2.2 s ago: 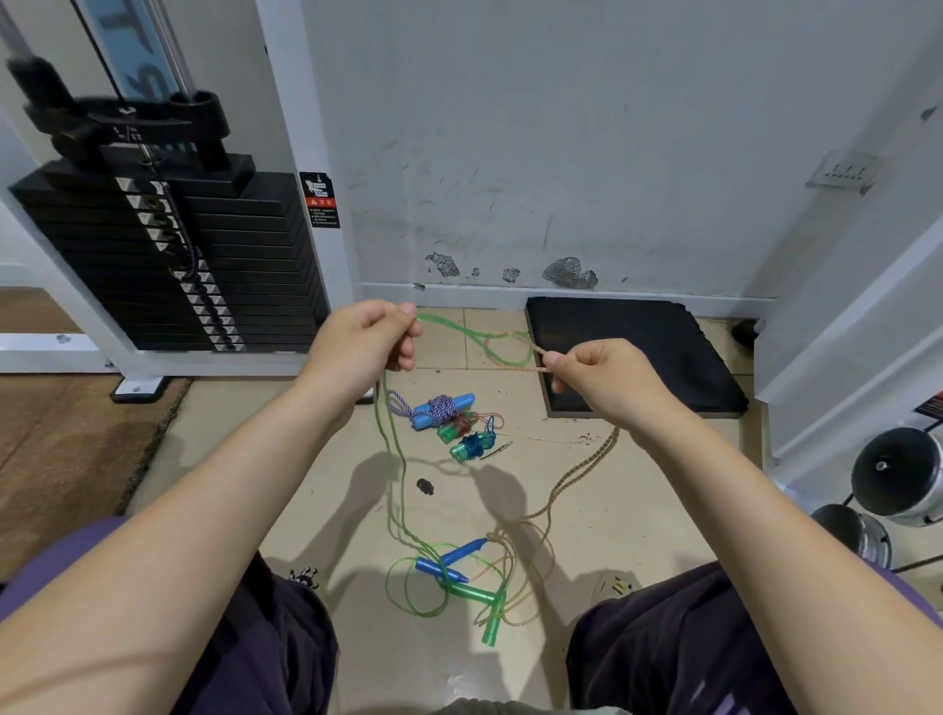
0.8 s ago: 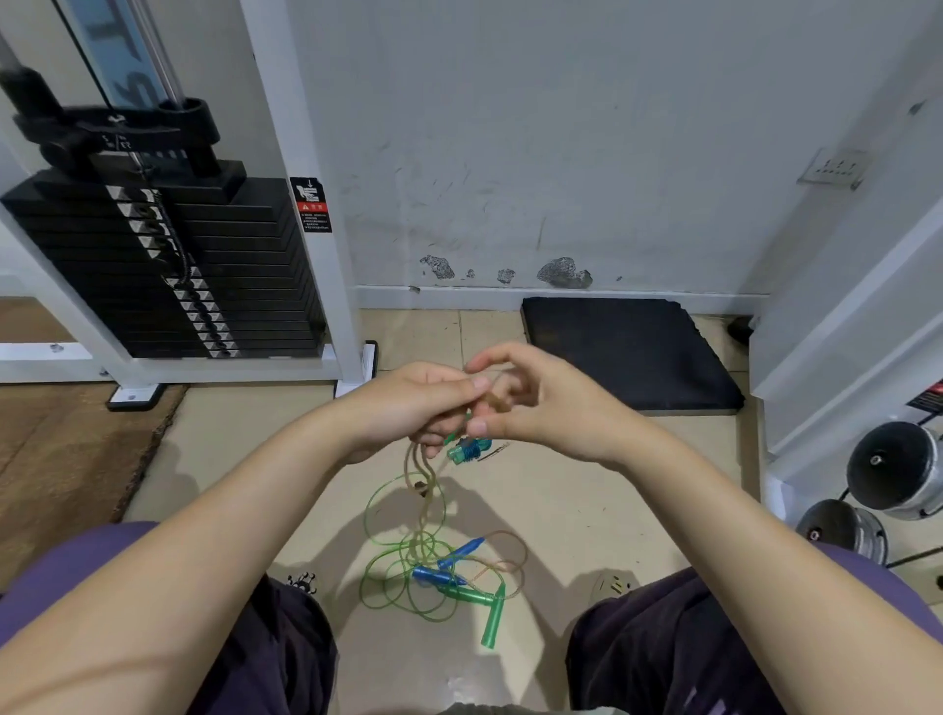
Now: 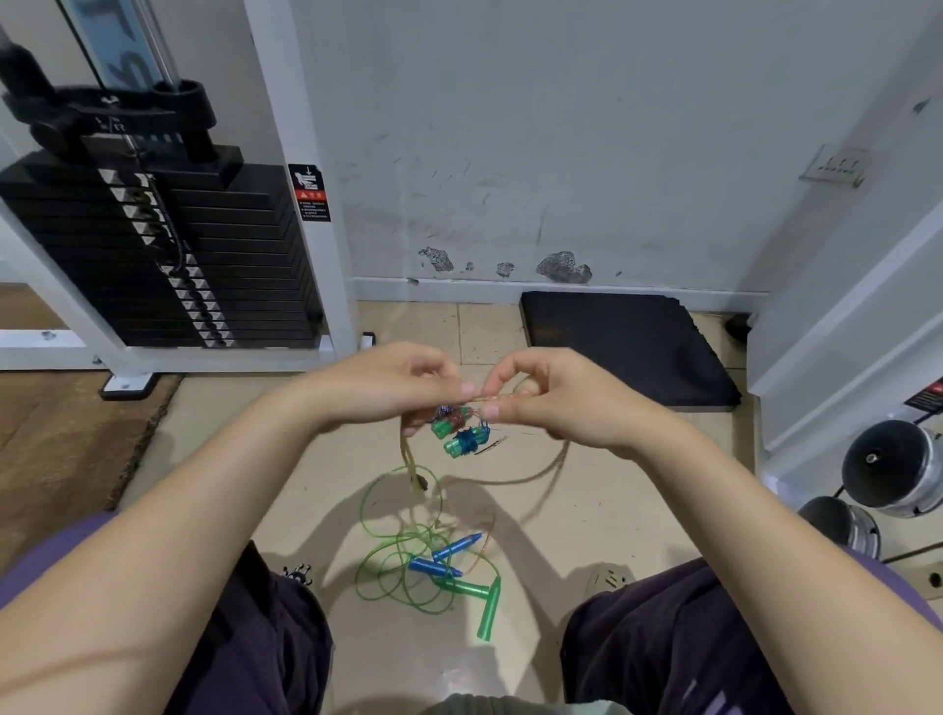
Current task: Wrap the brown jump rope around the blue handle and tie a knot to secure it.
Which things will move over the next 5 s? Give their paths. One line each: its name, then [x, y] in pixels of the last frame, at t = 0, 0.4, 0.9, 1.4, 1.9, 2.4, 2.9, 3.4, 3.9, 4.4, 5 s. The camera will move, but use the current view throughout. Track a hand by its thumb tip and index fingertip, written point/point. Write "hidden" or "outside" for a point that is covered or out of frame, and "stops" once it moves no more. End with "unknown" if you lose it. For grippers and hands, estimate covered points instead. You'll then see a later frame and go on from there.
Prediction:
brown jump rope with blue handles: [442, 509] [432, 490] [445, 504] [425, 500] [425, 509] [427, 476] [447, 473] [444, 408] [449, 417] [457, 406] [404, 297]
left hand: [484, 392]/[462, 407] [453, 330]/[437, 374] [431, 401]/[417, 421] [442, 420]/[436, 443] [446, 396]/[429, 420] [449, 375]/[443, 400] [454, 399]/[441, 427] [483, 421]/[463, 426] [489, 437]/[471, 438] [493, 438]/[477, 440] [424, 310]/[422, 329]
right hand: [480, 413]/[488, 400] [511, 391]/[521, 379] [511, 357]/[518, 399] [512, 350]/[525, 374] [517, 339]/[532, 374] [545, 299]/[550, 346] [558, 287]/[549, 336] [537, 320]/[545, 342] [492, 395]/[492, 390] [475, 397]/[472, 387] [539, 346]/[551, 344]

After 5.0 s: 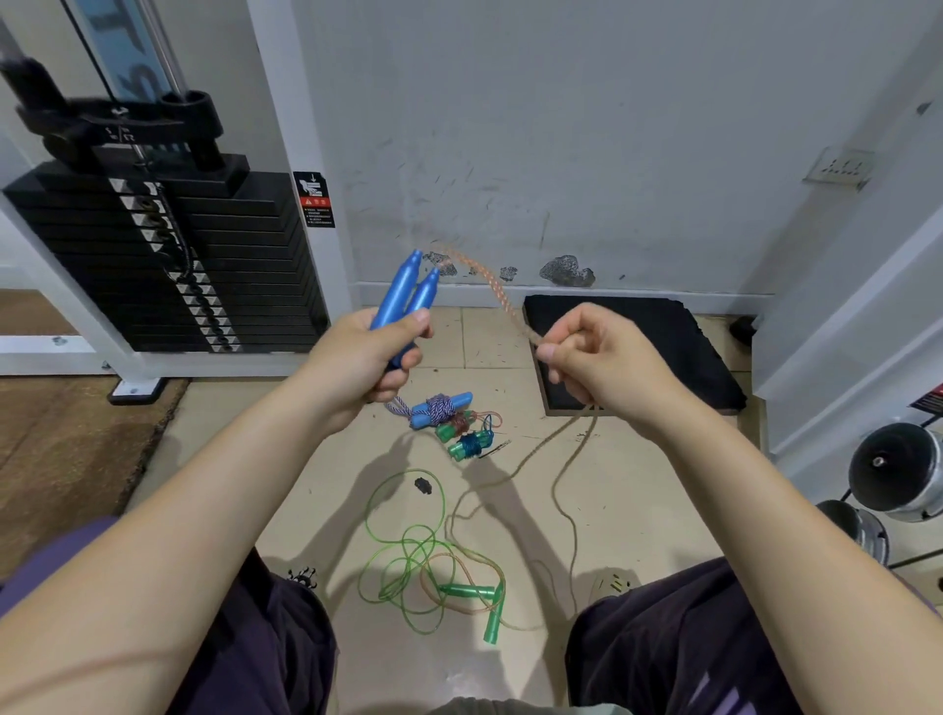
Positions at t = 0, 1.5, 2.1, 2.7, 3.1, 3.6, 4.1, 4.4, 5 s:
brown jump rope with blue handles: [407, 302] [493, 385] [497, 377] [461, 309] [468, 357] [513, 420] [492, 436] [488, 427] [483, 349]
left hand: [426, 315]/[424, 333] [472, 375]/[470, 398] [484, 394]/[482, 410] [444, 326]/[448, 310] [461, 357]/[463, 354] [517, 419]/[517, 433] [507, 426]/[481, 467] [495, 426]/[467, 445] [483, 352]/[470, 382]
right hand: [541, 350]/[552, 348] [483, 400]/[487, 371] [502, 389]/[497, 340] [492, 371]/[484, 401] [481, 385]/[498, 392] [486, 360]/[531, 385] [460, 379]/[508, 396] [464, 369]/[497, 393] [507, 324]/[477, 350]

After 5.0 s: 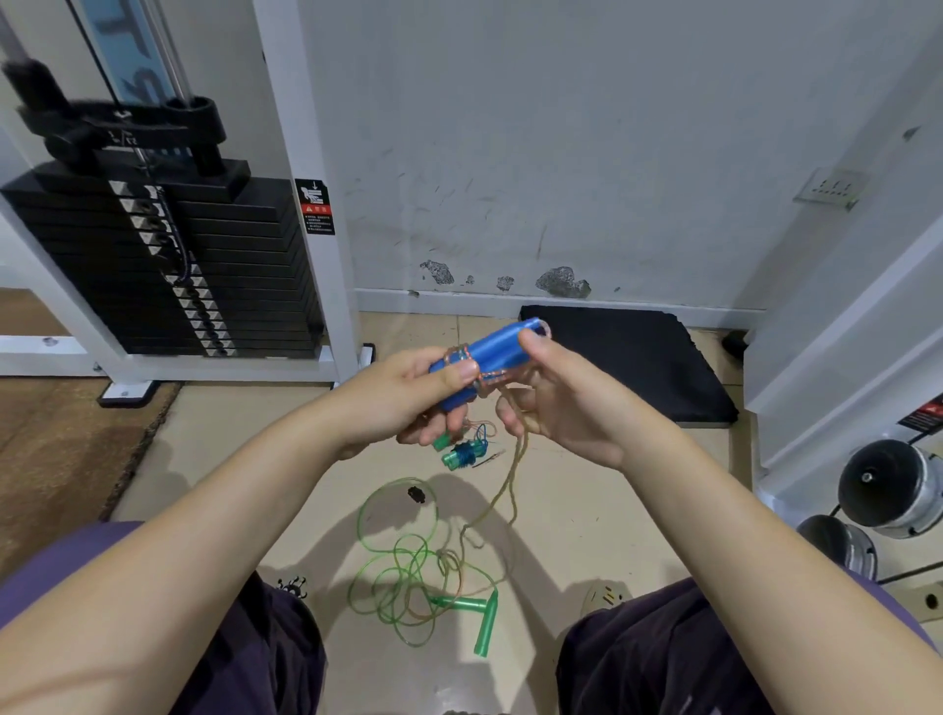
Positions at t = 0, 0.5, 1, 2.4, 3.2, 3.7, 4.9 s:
brown jump rope with blue handles: [483, 361] [433, 309] [501, 435] [459, 367] [493, 435] [493, 432] [464, 390]
left hand: [483, 364]/[470, 393] [424, 314]/[424, 347] [501, 440]/[477, 454] [464, 367]/[442, 400] [509, 420]/[470, 460] [497, 443]/[470, 446] [476, 379]/[443, 416]
right hand: [507, 337]/[476, 362] [469, 380]/[489, 414] [494, 374]/[507, 394] [485, 369]/[496, 393] [480, 376]/[500, 399] [481, 390]/[495, 386] [499, 364]/[505, 381]

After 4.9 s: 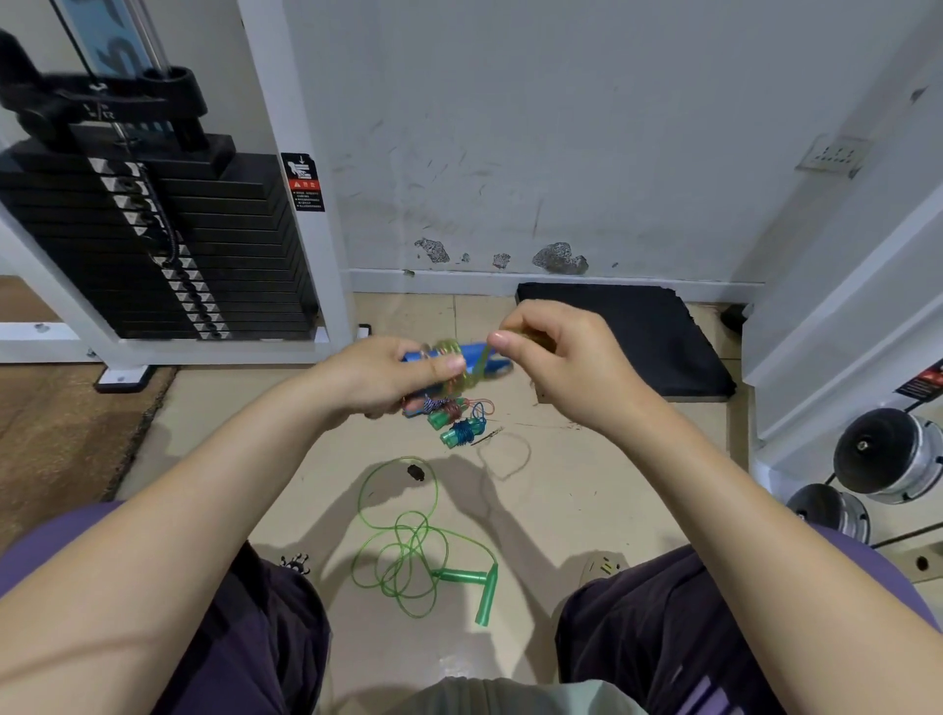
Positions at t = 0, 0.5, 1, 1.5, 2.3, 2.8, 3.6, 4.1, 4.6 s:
brown jump rope with blue handles: [457, 363] [489, 406] [479, 341] [444, 299] [476, 425] [473, 385] [422, 287] [405, 280] [397, 273]
left hand: [469, 352]/[436, 390] [496, 413]/[469, 421] [484, 343]/[468, 367] [436, 284]/[430, 329] [488, 428]/[451, 441] [483, 394]/[454, 411] [415, 275]/[415, 315] [399, 272]/[403, 305] [392, 267]/[395, 297]
right hand: [492, 335]/[498, 353] [485, 365]/[493, 363] [488, 332]/[484, 344] [472, 364]/[480, 388] [486, 418]/[503, 382] [486, 377]/[501, 360] [474, 371]/[470, 378] [475, 355]/[464, 382] [457, 374]/[470, 394]

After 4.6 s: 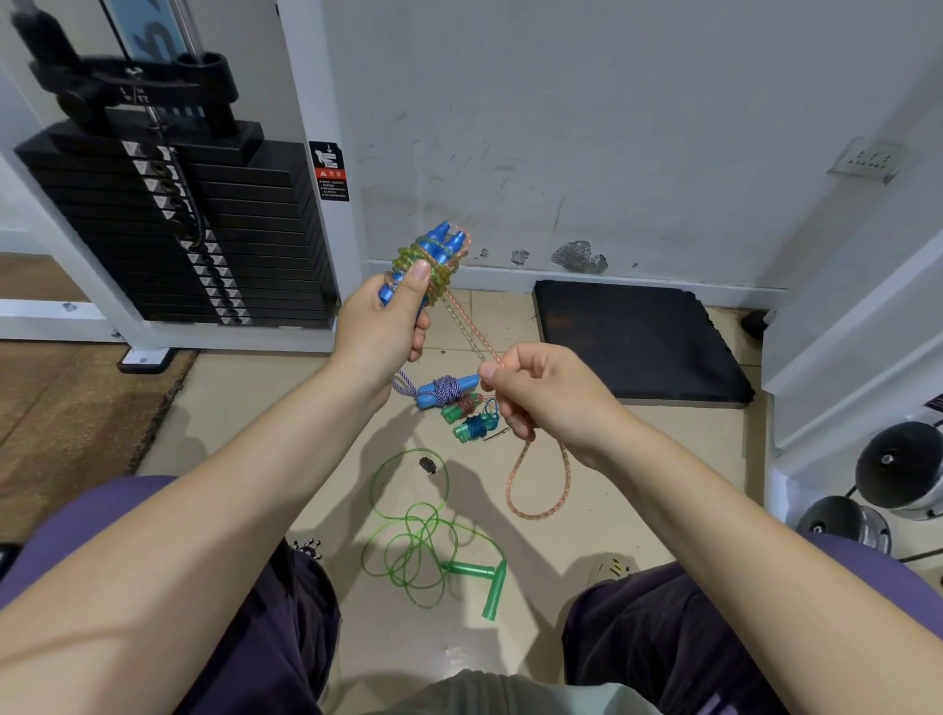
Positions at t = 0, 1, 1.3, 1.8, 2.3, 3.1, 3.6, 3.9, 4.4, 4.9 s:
brown jump rope with blue handles: [426, 264] [506, 381] [494, 401] [499, 395] [450, 310] [458, 330] [465, 330] [462, 322] [427, 304] [448, 312]
left hand: [420, 258]/[422, 288] [508, 391]/[486, 404] [513, 396]/[515, 397] [522, 418]/[526, 398] [477, 294]/[471, 299] [481, 318]/[464, 326] [489, 313]/[475, 321] [483, 305]/[477, 312] [446, 284]/[439, 295] [471, 300]/[457, 309]
right hand: [481, 367]/[494, 388] [518, 333]/[534, 357] [496, 347]/[508, 367] [497, 360]/[519, 367] [507, 353]/[503, 364] [537, 320]/[541, 292] [524, 327]/[537, 304] [498, 368]/[502, 380] [520, 337]/[520, 333] [556, 294]/[554, 292]

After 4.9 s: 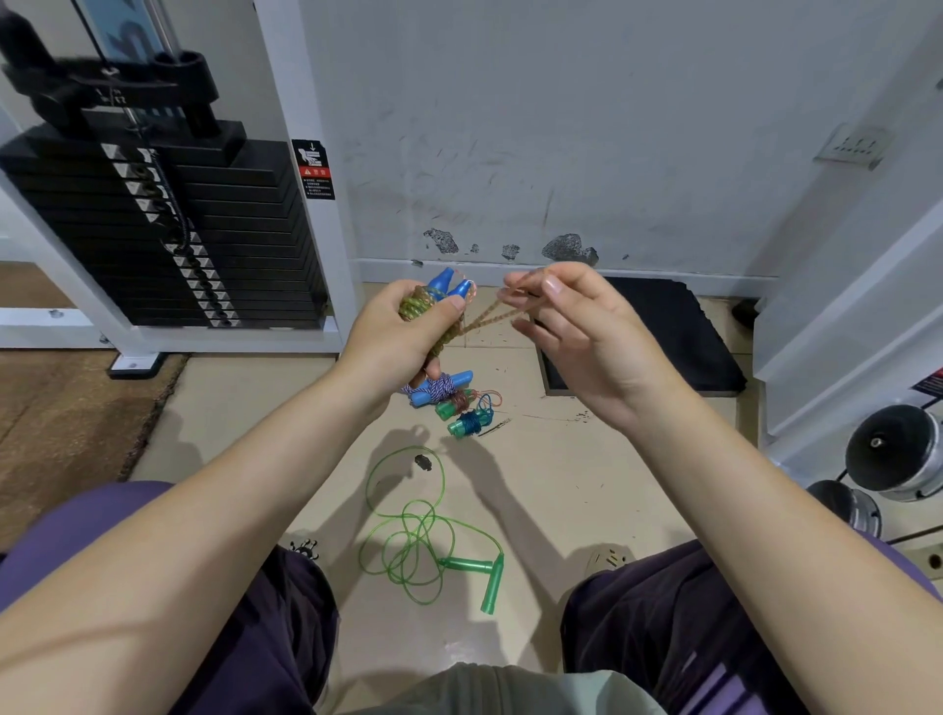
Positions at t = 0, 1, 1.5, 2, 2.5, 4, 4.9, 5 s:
brown jump rope with blue handles: [433, 308] [463, 334] [461, 335] [465, 337] [473, 339] [451, 394] [476, 427] [482, 430]
left hand: [457, 295]/[444, 305] [488, 318]/[488, 320] [486, 326]/[481, 321] [496, 348]/[476, 334] [505, 355]/[487, 336] [506, 382]/[477, 374] [486, 423]/[474, 425] [491, 427]/[482, 428]
right hand: [540, 286]/[537, 285] [517, 320]/[511, 306] [512, 319]/[512, 311] [509, 328]/[521, 326] [507, 331]/[521, 325] [514, 331]/[550, 341] [515, 411]/[536, 416] [519, 419]/[539, 422]

